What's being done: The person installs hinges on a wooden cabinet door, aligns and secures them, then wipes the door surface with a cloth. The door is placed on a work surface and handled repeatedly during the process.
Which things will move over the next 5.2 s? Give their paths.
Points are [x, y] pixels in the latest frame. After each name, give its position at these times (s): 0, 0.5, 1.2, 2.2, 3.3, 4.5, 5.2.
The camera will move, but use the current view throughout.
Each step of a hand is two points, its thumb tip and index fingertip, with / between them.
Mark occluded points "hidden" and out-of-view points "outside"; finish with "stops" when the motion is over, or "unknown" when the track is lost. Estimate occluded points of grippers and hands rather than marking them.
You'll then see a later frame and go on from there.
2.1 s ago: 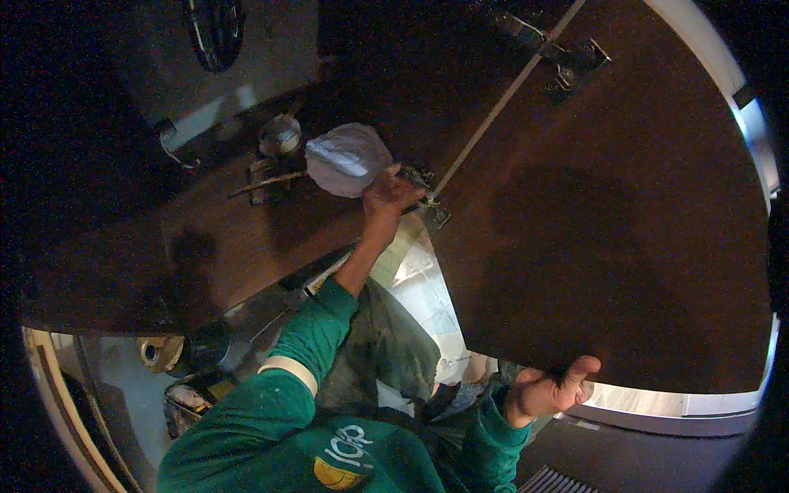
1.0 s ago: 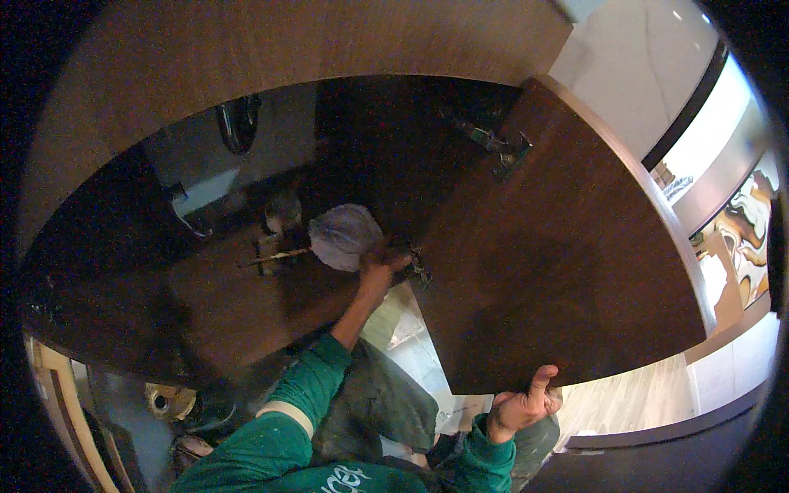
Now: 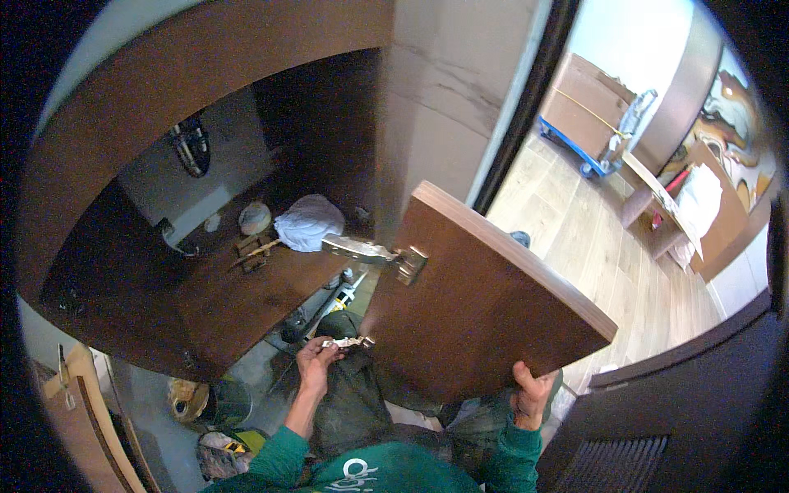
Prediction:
brown wooden cabinet door with hinges: [475, 308] [468, 322] [477, 307] [493, 198] [484, 178] [483, 169] [493, 162]
left hand: [334, 345]/[331, 338] [395, 290]/[330, 218] [324, 198]/[321, 180] [385, 120]/[394, 112] [375, 94]/[369, 88] [362, 95]/[359, 90] [357, 90]/[352, 85]
right hand: [522, 366]/[543, 336] [518, 379]/[539, 342] [527, 352]/[554, 319] [598, 225]/[593, 211] [570, 180]/[570, 173] [544, 186]/[546, 175] [502, 238]/[514, 223]

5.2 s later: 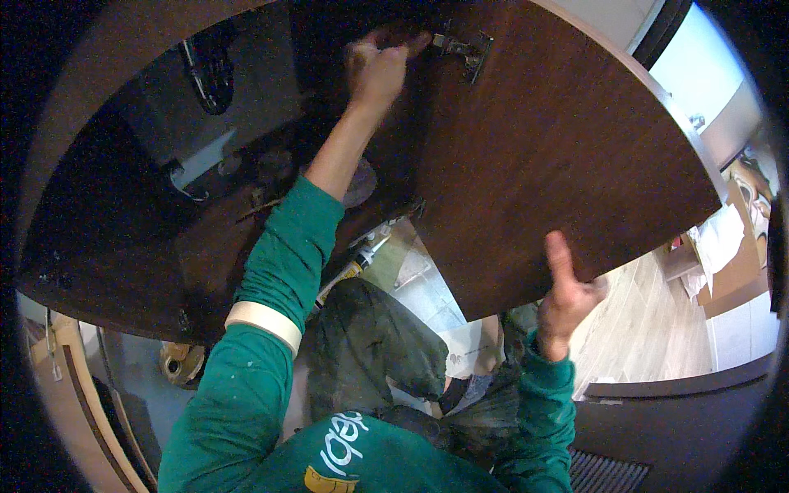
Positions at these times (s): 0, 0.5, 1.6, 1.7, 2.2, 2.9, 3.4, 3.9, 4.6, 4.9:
brown wooden cabinet door with hinges: [555, 154] [556, 154] [555, 157] [557, 158] [554, 158] [565, 146] [573, 157] [578, 159] [578, 159] [573, 163]
left hand: [410, 44]/[404, 38] [411, 46]/[406, 38] [379, 0]/[380, 1] outside outside [345, 74]/[349, 71] [395, 216]/[392, 211] [403, 202]/[399, 198] [382, 181]/[387, 181] [380, 172]/[386, 176]
right hand: [551, 241]/[565, 226] [488, 279]/[497, 273] [472, 286]/[486, 282] [479, 285]/[487, 283] [476, 292]/[487, 287] [483, 285]/[492, 282] [495, 283]/[506, 280] [506, 287]/[521, 277] [500, 285]/[508, 276] [497, 292]/[501, 289]

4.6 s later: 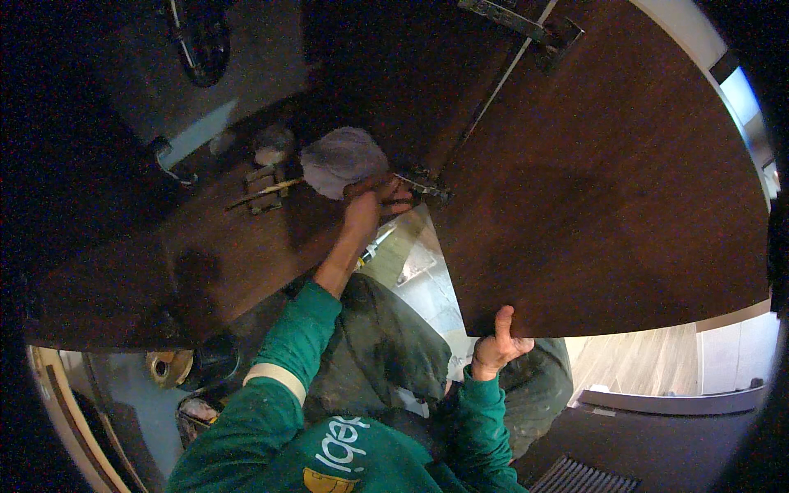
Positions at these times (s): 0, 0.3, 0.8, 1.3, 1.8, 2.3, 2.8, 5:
brown wooden cabinet door with hinges: [598, 185] [591, 186] [589, 189] [588, 201] [589, 201] [597, 201] [595, 206] [576, 152]
left hand: [393, 183]/[398, 183] [391, 171]/[397, 176] [409, 173]/[415, 184] [412, 172]/[420, 182] [400, 175]/[401, 176] [396, 140]/[388, 140] [398, 134]/[388, 130] [428, 12]/[405, 23]
right hand: [506, 306]/[514, 294] [502, 310]/[506, 305] [496, 312]/[505, 305] [497, 317]/[513, 304] [485, 314]/[498, 305] [486, 318]/[498, 309] [486, 327]/[505, 317] [560, 263]/[568, 256]

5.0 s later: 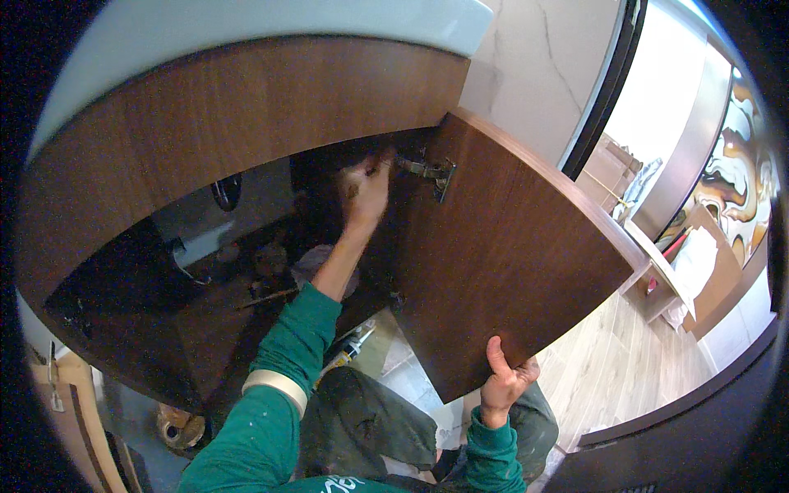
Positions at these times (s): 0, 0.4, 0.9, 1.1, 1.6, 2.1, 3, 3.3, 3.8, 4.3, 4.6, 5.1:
brown wooden cabinet door with hinges: [503, 256] [510, 248] [509, 251] [510, 245] [511, 249] [490, 268] [373, 288] [353, 277] [344, 262] [343, 241] [357, 246] [512, 275]
left hand: [397, 160]/[383, 165] [420, 162]/[391, 158] [382, 134]/[377, 128] [386, 121]/[381, 115] [374, 112]/[375, 115] [340, 302]/[339, 304] [305, 324]/[274, 300] [276, 295]/[247, 281] [239, 286]/[220, 268] [297, 330]/[283, 323] [308, 353]/[298, 344] [469, 391]/[459, 387]
right hand: [495, 338]/[503, 332] [502, 339]/[508, 332] [487, 340]/[494, 331] [490, 343]/[500, 328] [492, 339]/[503, 324] [463, 355]/[474, 340] [506, 355]/[513, 345] [524, 361]/[533, 357] [517, 367]/[525, 370] stops

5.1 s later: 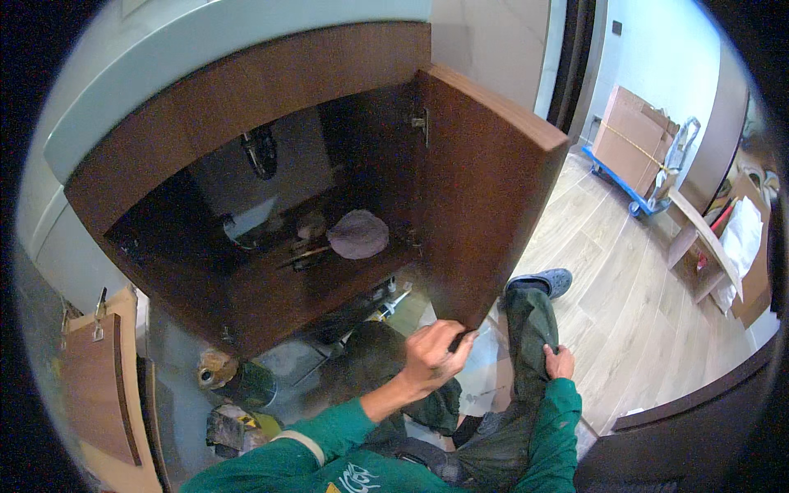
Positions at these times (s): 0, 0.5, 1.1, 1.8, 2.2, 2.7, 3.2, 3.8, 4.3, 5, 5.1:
brown wooden cabinet door with hinges: [481, 197] [498, 184] [498, 182] [370, 211] [354, 219] stops
left hand: [474, 337]/[462, 329] [529, 297]/[516, 293] [544, 271]/[518, 244] [350, 311]/[327, 301] [304, 334]/[294, 335] [312, 336]/[306, 339] [310, 335]/[306, 340] [312, 330]/[310, 336] [358, 363]/[346, 361] [340, 344]/[330, 339] [333, 325]/[323, 320]

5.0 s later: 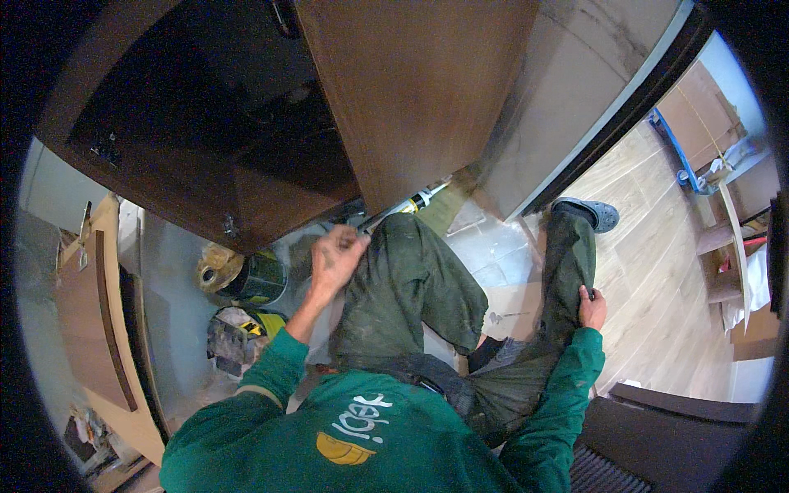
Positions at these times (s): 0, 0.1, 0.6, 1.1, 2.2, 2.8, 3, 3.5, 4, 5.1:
brown wooden cabinet door with hinges: [417, 84] [417, 84] [410, 55] [416, 48] [397, 84] stops
left hand: [365, 239]/[354, 231] [362, 217]/[349, 209] [335, 124]/[326, 123] [331, 120]/[323, 122] [406, 222]/[421, 232] [314, 280]/[354, 277] [332, 264]/[351, 263] [361, 262]/[365, 280] [321, 195]/[311, 191] [273, 209]/[248, 200]
right hand: [583, 286]/[592, 290] [582, 286]/[592, 290] [580, 289]/[590, 292] [579, 289]/[589, 291] [606, 328]/[606, 328] [597, 326]/[604, 332] [597, 326]/[605, 332] [596, 353]/[578, 350] [559, 366]/[546, 361] [529, 349]/[532, 344]

